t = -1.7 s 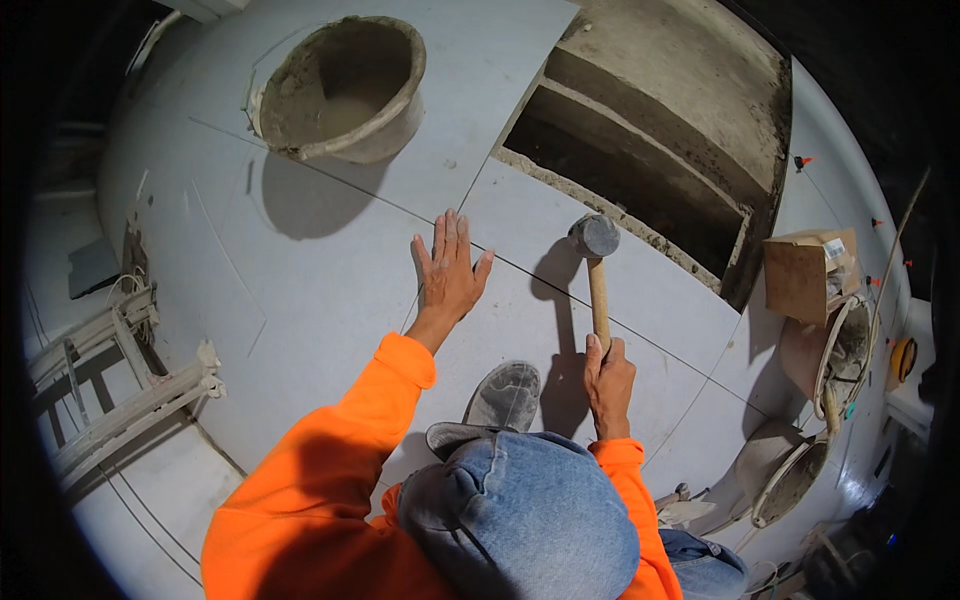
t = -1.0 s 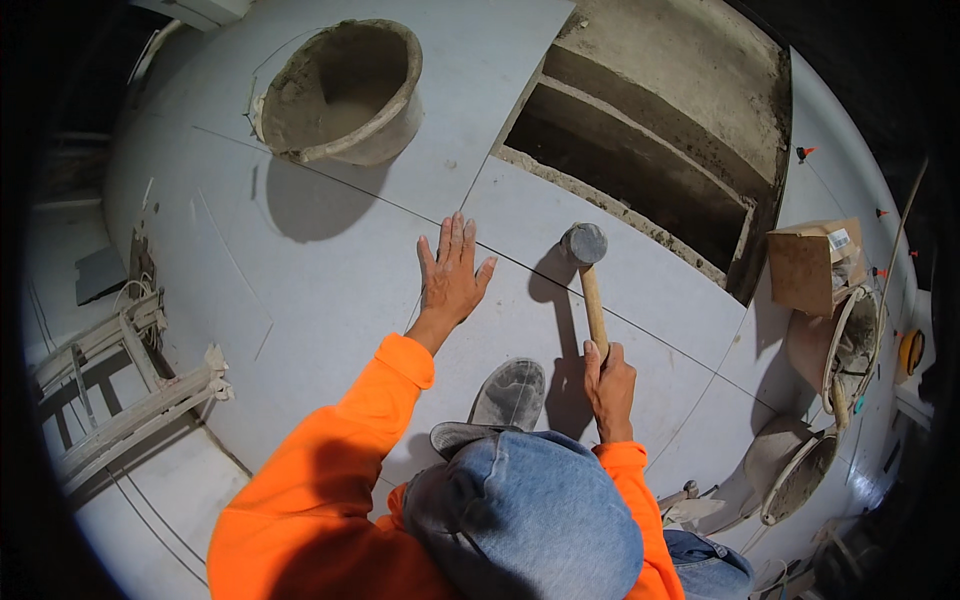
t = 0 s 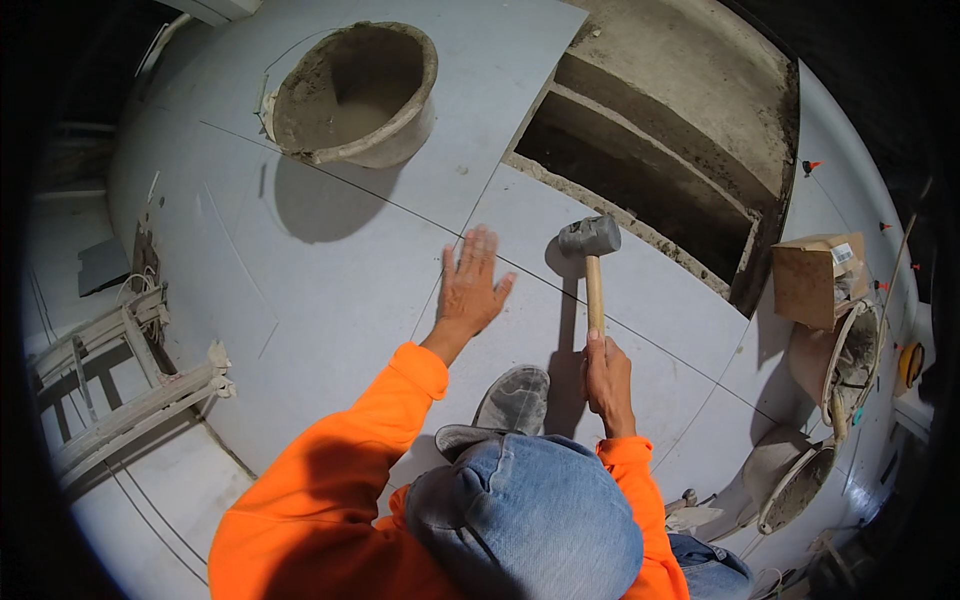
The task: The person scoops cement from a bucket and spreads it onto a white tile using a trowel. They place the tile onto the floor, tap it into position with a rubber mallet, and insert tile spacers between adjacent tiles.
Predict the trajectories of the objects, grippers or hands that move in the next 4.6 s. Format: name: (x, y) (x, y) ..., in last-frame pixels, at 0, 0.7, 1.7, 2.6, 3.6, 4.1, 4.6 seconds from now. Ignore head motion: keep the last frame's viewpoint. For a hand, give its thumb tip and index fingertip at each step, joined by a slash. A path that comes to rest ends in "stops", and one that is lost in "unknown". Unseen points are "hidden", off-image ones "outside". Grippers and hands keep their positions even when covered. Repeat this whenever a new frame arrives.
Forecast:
rubber mallet with wooden handle: (593, 271) (592, 282) (600, 293) (742, 377) (679, 363) (680, 357) (727, 418)
left hand: (510, 276)/(491, 236) (516, 286)/(502, 243) (486, 265)/(465, 227) (681, 393)/(711, 370) (663, 308)/(668, 268) unknown
right hand: (596, 329)/(587, 360) (590, 341)/(593, 366) (599, 354)/(612, 368) (705, 417)/(692, 426) (649, 406)/(651, 422) (653, 400)/(653, 415) (691, 435)/(676, 445)

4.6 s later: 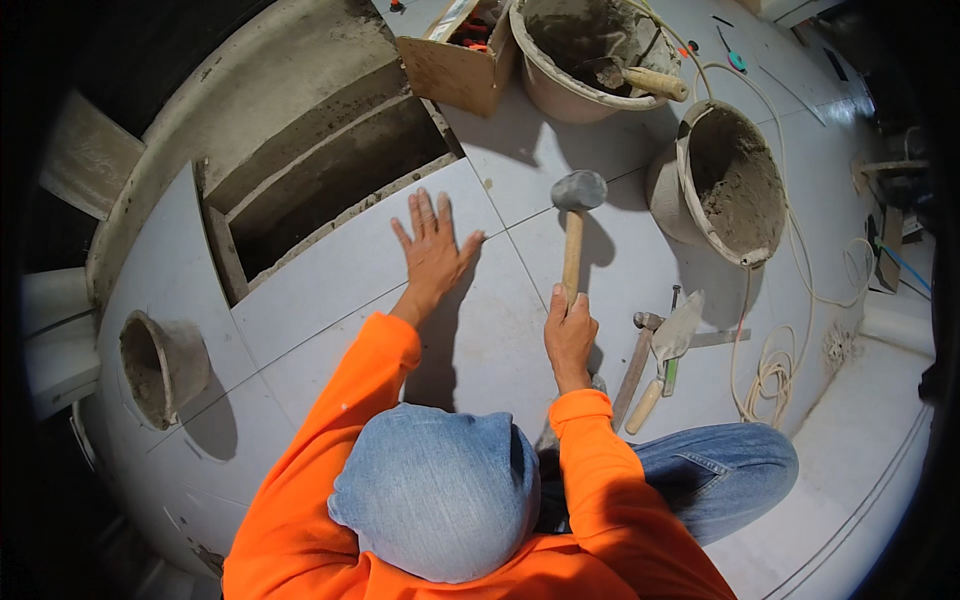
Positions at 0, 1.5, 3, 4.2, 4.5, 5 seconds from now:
rubber mallet with wooden handle: (574, 232) (484, 249) (570, 234) (482, 237) (517, 218) (545, 218)
left hand: (480, 236)/(440, 197) (434, 228)/(402, 202) (509, 217)/(447, 171) (429, 214)/(399, 192) (446, 209)/(403, 188) unknown
right hand: (555, 287)/(564, 306) (496, 307)/(520, 314) (556, 287)/(563, 309) (495, 297)/(519, 306) (517, 284)/(534, 296) (540, 281)/(551, 300)

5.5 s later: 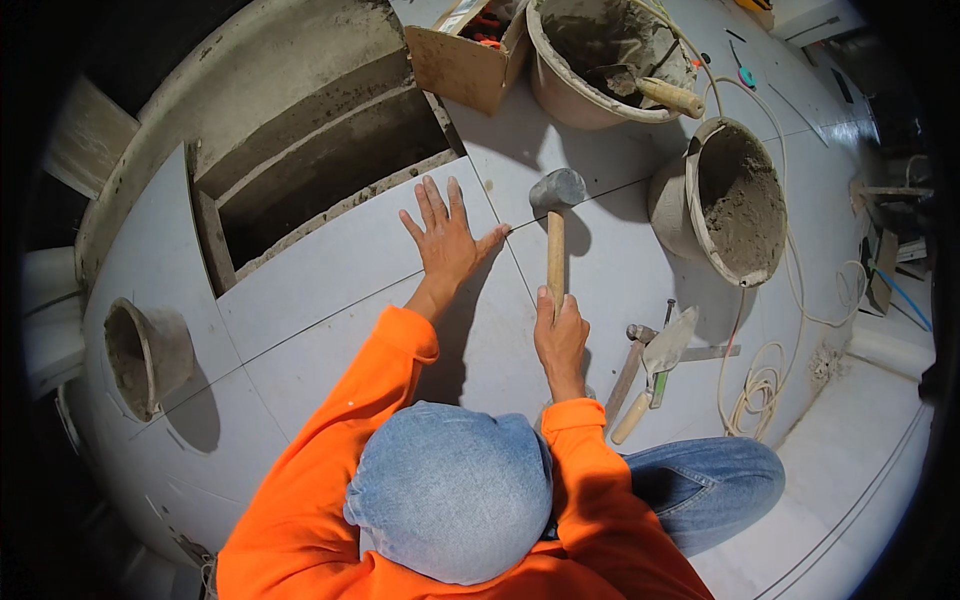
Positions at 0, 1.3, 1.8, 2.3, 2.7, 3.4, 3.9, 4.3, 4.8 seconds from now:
rubber mallet with wooden handle: (557, 229) (602, 237) stops
orange and black tile spacer: hidden hidden hidden hidden hidden hidden (472, 85) (502, 264) (549, 250)
left hand: (510, 233)/(449, 183) (397, 292)/(347, 261) (308, 367)/(298, 348) (325, 473)/(315, 464) (358, 488)/(347, 481) (304, 483)/(293, 472) (305, 277)/(309, 256) (483, 279)/(484, 285) (506, 284)/(496, 245)
right hand: (542, 289)/(552, 309) (651, 141)/(660, 141) (517, 22)/(522, 22) (499, 37)/(505, 38) (485, 33)/(487, 32) outside (482, 56)/(467, 58) (509, 249)/(505, 243) (554, 241)/(555, 234)

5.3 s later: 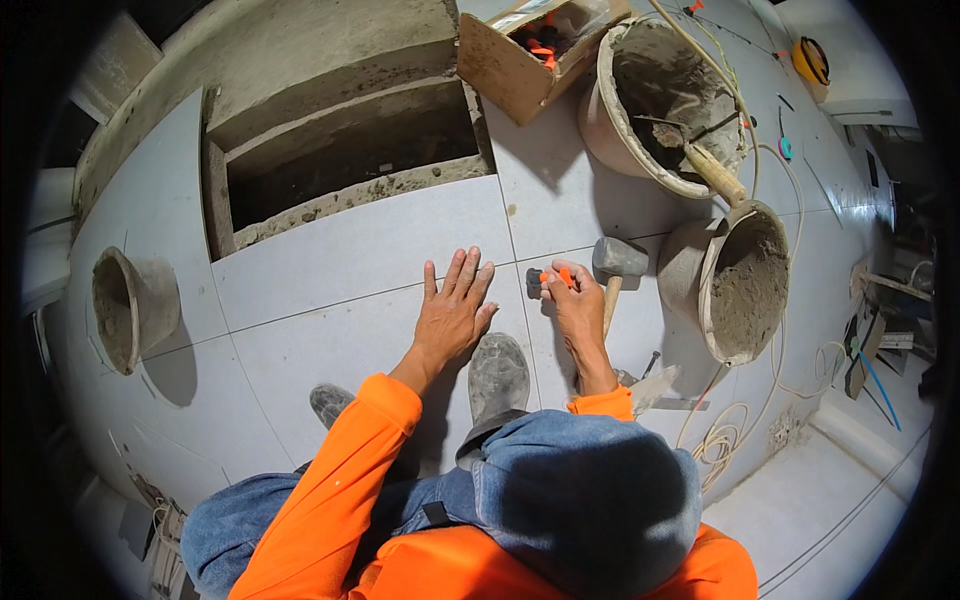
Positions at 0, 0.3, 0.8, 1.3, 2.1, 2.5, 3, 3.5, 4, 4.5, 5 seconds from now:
orange and black tile spacer: (546, 279) (552, 276) (543, 265) (530, 254) (544, 252) (540, 254) (521, 255) stops
right hand: (548, 273)/(551, 266) (557, 273)/(559, 265) (554, 260)/(557, 254) (538, 253)/(545, 244) (551, 254)/(554, 248) (549, 252)/(552, 249) (524, 257)/(533, 258) (518, 263)/(523, 240) (524, 264)/(521, 243) (522, 263)/(527, 248) (523, 262)/(528, 252)

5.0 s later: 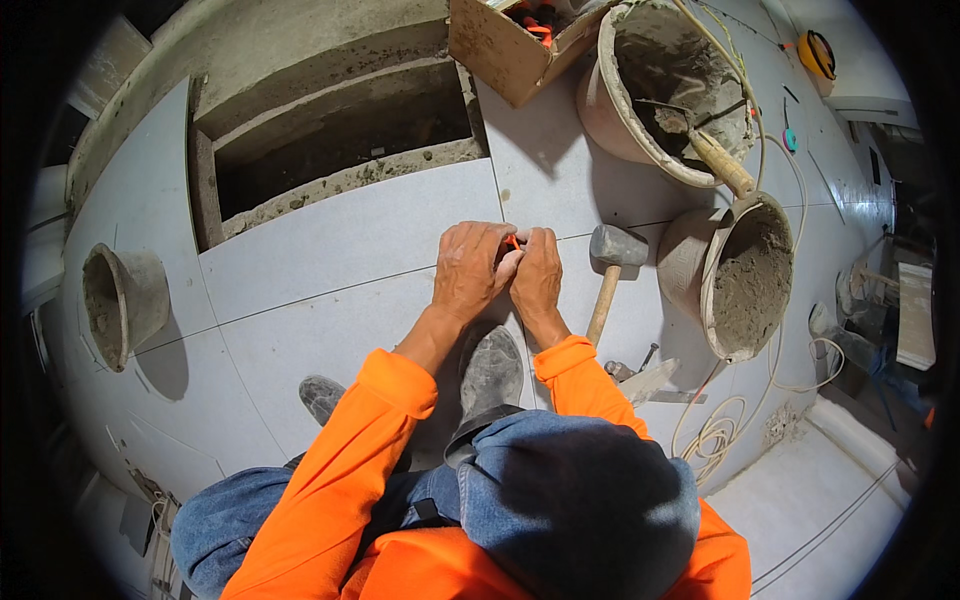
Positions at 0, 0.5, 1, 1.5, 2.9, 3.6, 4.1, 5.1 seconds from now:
orange and black tile spacer: hidden hidden hidden hidden (232, 271) (297, 257) hidden hidden
left hand: (516, 254)/(511, 231) (446, 241)/(426, 210) (366, 236)/(327, 221) (316, 267)/(290, 237) (277, 319)/(246, 304) (260, 330)/(246, 313) (292, 344)/(262, 320) (287, 346)/(259, 324)
right hand: (517, 249)/(523, 239) (514, 254)/(529, 238) (540, 241)/(543, 238) (545, 14)/(552, 20) (230, 263)/(233, 263) (284, 242)/(291, 236) (574, 18)/(581, 11) (541, 16)/(547, 16)

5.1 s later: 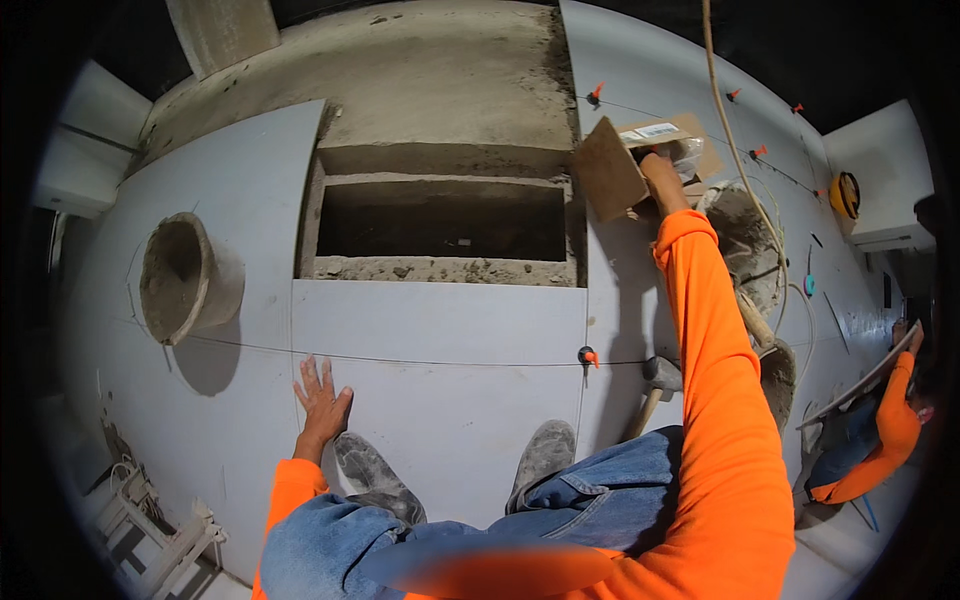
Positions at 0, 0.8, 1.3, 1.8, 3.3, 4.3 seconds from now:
orange and black tile spacer: hidden hidden (665, 135) (345, 278) (294, 330) (298, 325)
left hand: (351, 392)/(324, 362) (360, 388)/(337, 359) (353, 390)/(332, 360) (358, 357)/(331, 330) (380, 348)/(356, 320) (381, 349)/(357, 325)
right hand: (639, 168)/(642, 166) (661, 164)/(667, 167) (685, 128)/(688, 124) (355, 270)/(355, 266) (298, 326)/(293, 323) (300, 322)/(297, 318)

